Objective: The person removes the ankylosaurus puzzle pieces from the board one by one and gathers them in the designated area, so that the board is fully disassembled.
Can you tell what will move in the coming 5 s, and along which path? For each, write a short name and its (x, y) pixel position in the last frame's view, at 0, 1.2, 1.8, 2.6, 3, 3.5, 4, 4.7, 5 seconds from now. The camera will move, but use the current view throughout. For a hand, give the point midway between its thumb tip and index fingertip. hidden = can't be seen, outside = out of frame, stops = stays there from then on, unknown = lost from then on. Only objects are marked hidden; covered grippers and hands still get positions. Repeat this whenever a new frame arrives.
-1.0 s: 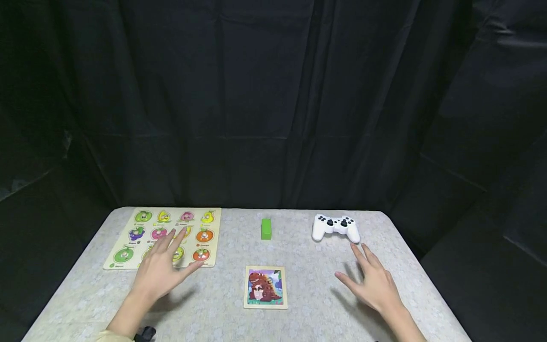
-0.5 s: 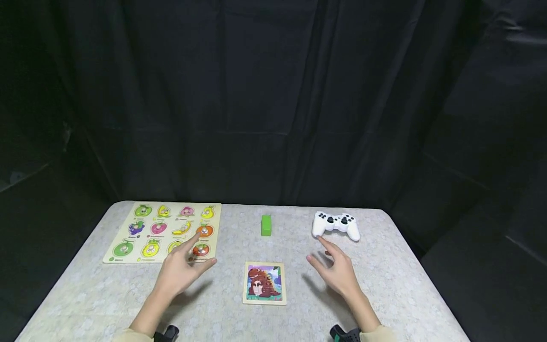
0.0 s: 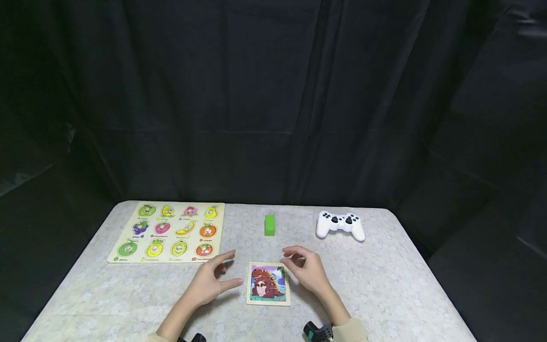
left hand: (251, 261) (262, 277) stops
right hand: (292, 251) (265, 268) stops

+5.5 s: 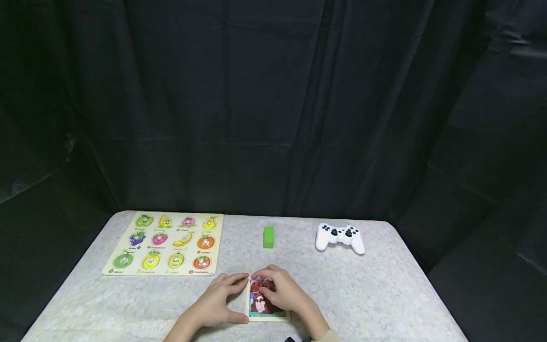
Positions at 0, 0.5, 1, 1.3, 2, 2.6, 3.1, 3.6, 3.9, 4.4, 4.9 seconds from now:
purple and dark red corner puzzle piece: (256, 284) (256, 284) (256, 284) (255, 283) (294, 274) (296, 280) stops
right hand: (265, 278) (266, 278) (265, 278) (267, 276) (302, 267) (305, 272) (305, 272) (305, 271) (299, 261) (273, 265) (270, 279)

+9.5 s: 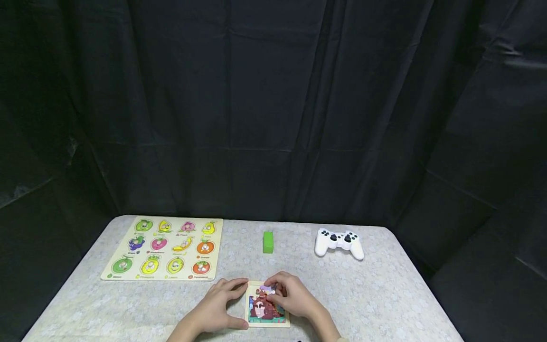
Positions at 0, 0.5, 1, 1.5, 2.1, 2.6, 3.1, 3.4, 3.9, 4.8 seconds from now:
purple puzzle piece with brown spikes: (268, 290) (266, 285) (301, 274) (318, 282) stops
right hand: (275, 285) (276, 278) (309, 269) (325, 276) (323, 278) (322, 278) (322, 278) (322, 278) (324, 276) (283, 287)

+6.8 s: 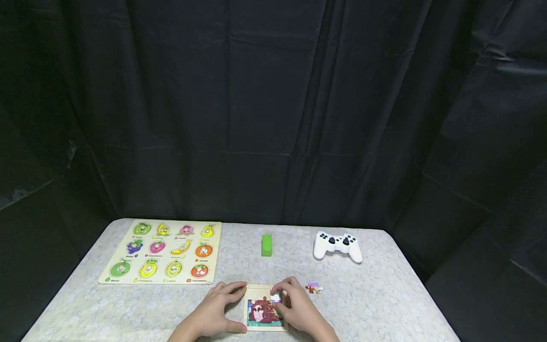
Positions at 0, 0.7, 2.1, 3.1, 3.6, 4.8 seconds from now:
white and green corner puzzle piece: (276, 297) (276, 294) (277, 293) (322, 280) (334, 287) (333, 287)
right hand: (281, 293) (285, 289) (288, 284) (329, 272) (341, 280) (341, 280)

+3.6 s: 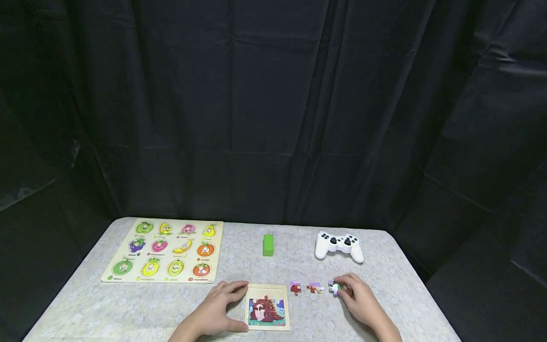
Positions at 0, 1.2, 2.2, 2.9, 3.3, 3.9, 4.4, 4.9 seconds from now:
right hand: (342, 280) (342, 280) (315, 266) (266, 288) (264, 295) stops

